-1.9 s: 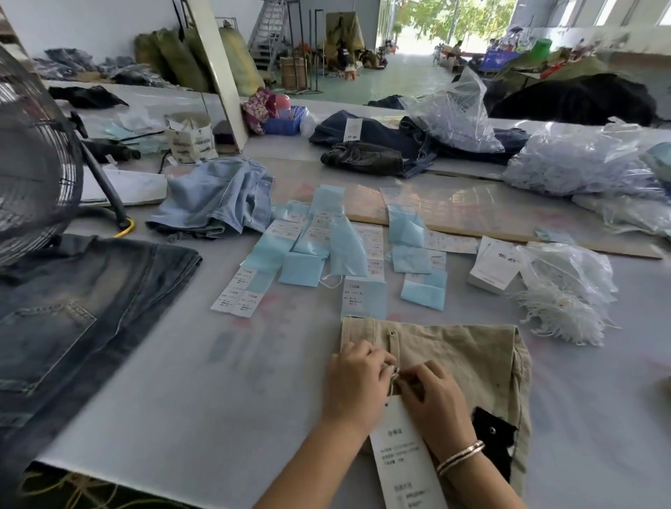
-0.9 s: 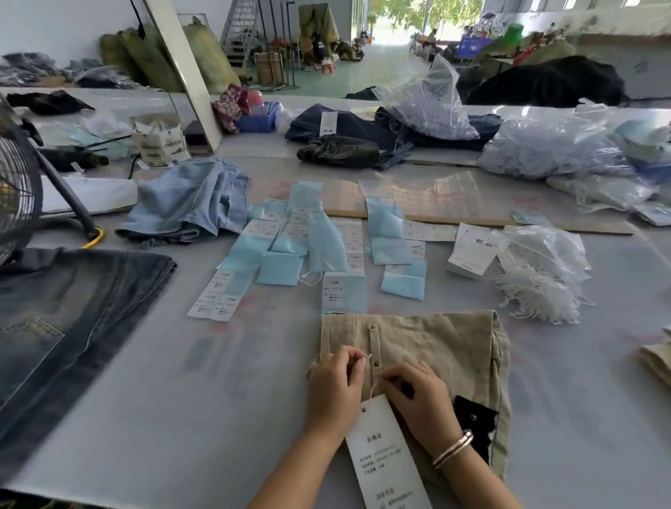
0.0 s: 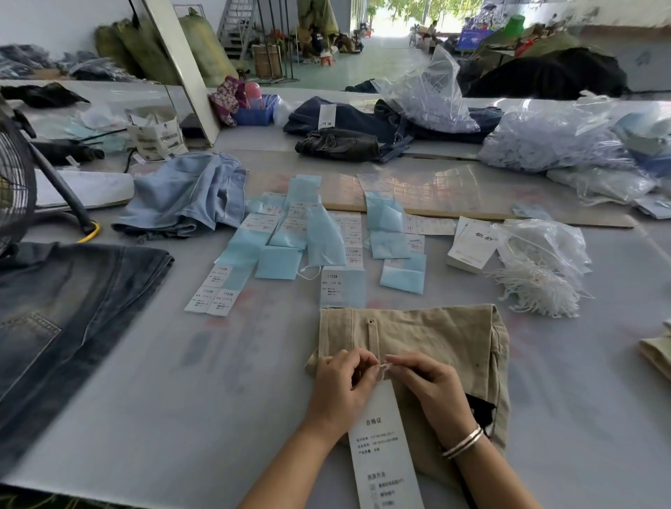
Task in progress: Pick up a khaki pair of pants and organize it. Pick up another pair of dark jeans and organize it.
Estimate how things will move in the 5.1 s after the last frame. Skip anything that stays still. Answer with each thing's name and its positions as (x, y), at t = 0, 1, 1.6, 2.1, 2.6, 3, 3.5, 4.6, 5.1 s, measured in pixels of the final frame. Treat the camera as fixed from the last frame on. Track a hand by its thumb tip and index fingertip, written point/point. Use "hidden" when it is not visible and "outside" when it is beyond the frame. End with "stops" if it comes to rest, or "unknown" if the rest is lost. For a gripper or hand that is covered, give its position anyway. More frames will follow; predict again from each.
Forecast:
folded khaki pants: (417, 382) (417, 382) (417, 384) (417, 407) hidden hidden hidden hidden hidden
white hang tag with certificate text: (381, 446) (379, 448) (372, 439) (401, 445) hidden hidden hidden hidden hidden
dark faded jeans with plain pockets: (52, 334) (52, 334) (52, 334) (52, 334) hidden hidden hidden (121, 386) (122, 352)
left hand: (379, 363)/(377, 365) (378, 365)/(377, 365) (329, 356)/(308, 347) (354, 363)/(354, 348) unknown
right hand: (390, 369)/(385, 360) (385, 371)/(379, 362) (404, 359)/(396, 341) (372, 336)/(354, 335) unknown

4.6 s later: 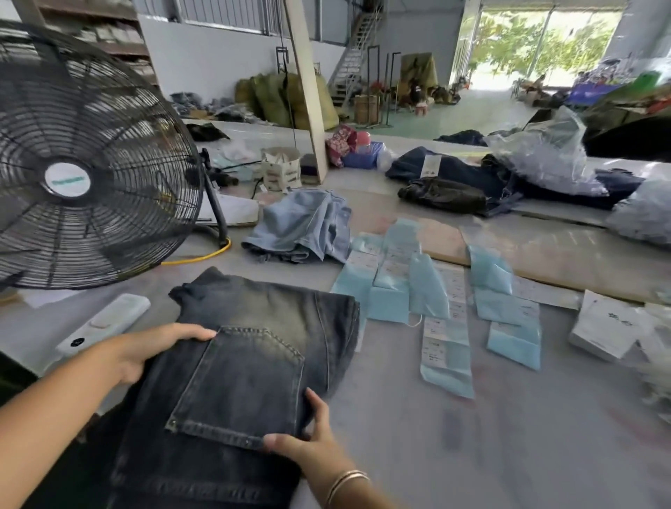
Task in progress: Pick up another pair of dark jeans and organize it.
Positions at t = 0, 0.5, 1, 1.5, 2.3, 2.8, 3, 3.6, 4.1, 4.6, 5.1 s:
dark faded jeans with plain pockets: (236, 388) (242, 357) (196, 362) (213, 360) (227, 338) (408, 299) (416, 337) (438, 436) (438, 437) (495, 427) (479, 457)
left hand: (216, 342)/(216, 362) (237, 271)/(234, 289) (326, 344)/(289, 319) (288, 300)/(277, 300) (330, 212)/(335, 182) unknown
right hand: (263, 448)/(299, 393) (296, 405)/(335, 337) (269, 430)/(265, 394) (336, 412)/(324, 400) (347, 176)/(330, 136) (506, 479)/(487, 432) unknown

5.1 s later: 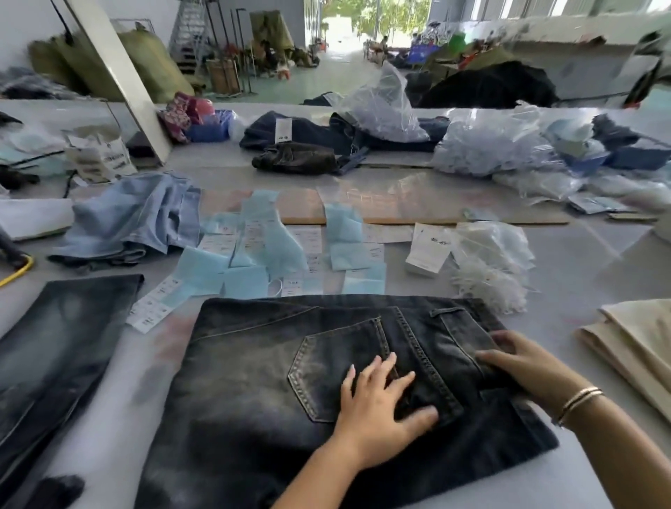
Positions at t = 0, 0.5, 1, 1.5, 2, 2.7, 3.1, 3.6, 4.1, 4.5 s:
dark faded jeans with plain pockets: (335, 397) (337, 396) (341, 401) (340, 403) (340, 402) (341, 403) (341, 404) (339, 406) (342, 403) (348, 388)
left hand: (432, 408)/(414, 366) (352, 359)/(374, 358) (354, 369)/(360, 357) (369, 373)/(377, 365) (364, 378)/(374, 365) (353, 356)/(368, 359) (350, 356)/(365, 359) (358, 357)/(369, 359) (377, 360)/(396, 369) (399, 392)/(396, 345)
right hand: (469, 356)/(474, 348) (356, 353)/(362, 348) (410, 360)/(405, 357) (417, 366)/(425, 353) (381, 348)/(358, 337) (396, 357)/(376, 356) (361, 375)/(377, 375) (387, 374)/(380, 383) (428, 367)/(418, 370) (503, 308)/(491, 307)

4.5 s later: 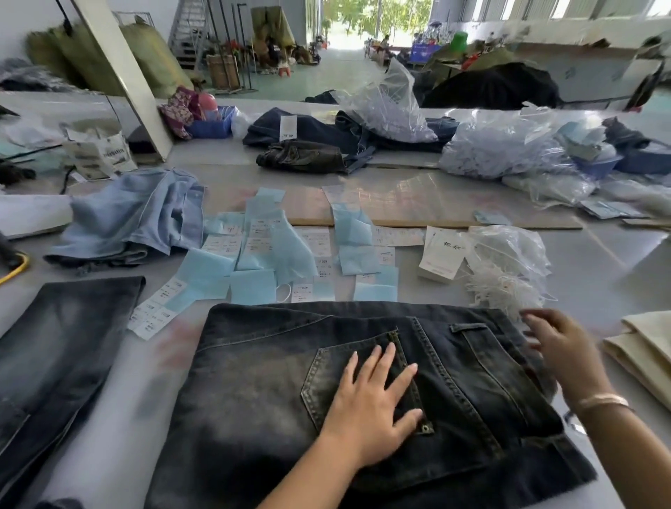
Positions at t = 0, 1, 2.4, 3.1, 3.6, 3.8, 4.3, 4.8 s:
white hang tag with black calligraphy: hidden (446, 251) (325, 347) (321, 345) (344, 361) (339, 361) (340, 364) (358, 379)
small white printed sticker: hidden hidden (307, 290) (361, 225) (347, 339) (346, 348) (341, 361) (365, 375)
left hand: (420, 408)/(415, 357) (426, 452)/(417, 405) (328, 305)/(321, 298) (317, 298)/(312, 313) (325, 336)/(340, 332) (322, 334)/(339, 332) (339, 341)/(340, 331) (362, 351)/(342, 309)
right hand: (528, 320)/(515, 318) (443, 270)/(452, 277) (319, 279)/(322, 284) (358, 211)/(360, 215) (358, 353)/(353, 344) (349, 364)/(346, 353) (340, 384)/(336, 371) (434, 320)/(430, 313)

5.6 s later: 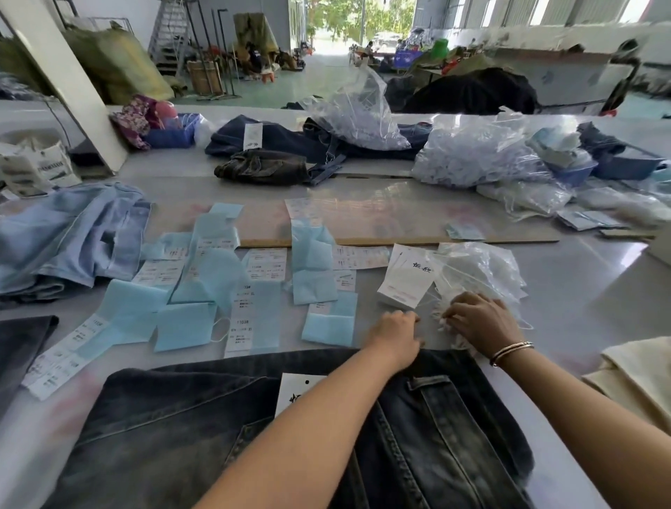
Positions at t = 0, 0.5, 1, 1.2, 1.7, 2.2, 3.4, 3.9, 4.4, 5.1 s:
white hang tag with black calligraphy: (298, 395) (298, 395) (298, 395) (298, 395) (308, 434) (305, 424) (307, 459) (301, 445) (321, 428) (407, 424)
small white printed sticker: hidden hidden (302, 446) (302, 446) (304, 447) hidden (305, 472) (309, 460) (313, 447) (401, 437)
white tag string: hidden (444, 319) (344, 364) (329, 370) (341, 387) (338, 404) (328, 397) (324, 405) (373, 396) (463, 385)
left hand: (422, 336)/(415, 316) (442, 317)/(438, 324) (345, 332)/(349, 344) (335, 340)/(332, 354) (317, 434)/(312, 424) (301, 385)/(298, 372) (312, 403)/(329, 394) (298, 396)/(300, 409) (362, 363)/(356, 369) (418, 373)/(417, 364)
right hand: (445, 317)/(442, 314) (450, 325)/(452, 324) (425, 341)/(414, 346) (347, 372)/(312, 397) (361, 318)/(345, 317) (355, 366)/(342, 385) (321, 383)/(332, 424) (319, 389)/(319, 390) (362, 363)/(356, 347) (449, 393)/(452, 381)

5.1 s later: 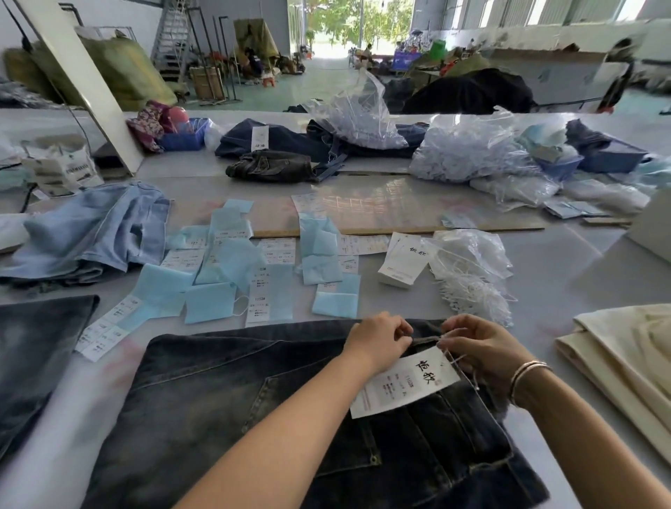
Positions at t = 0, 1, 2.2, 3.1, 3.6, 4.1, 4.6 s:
white tag string: (451, 341) (427, 333) (431, 339) (421, 340) stops
left hand: (413, 334)/(412, 328) (411, 331)/(422, 331) (407, 322)/(416, 321) (421, 347)/(422, 338) (420, 346)/(421, 339) (420, 347)/(419, 338) (419, 344)/(414, 336)
right hand: (438, 347)/(441, 337) (418, 339)/(418, 316) (466, 360)/(463, 343) (429, 338)/(443, 326) (429, 339)/(441, 327) (428, 338)/(442, 335) (424, 340)/(437, 341)

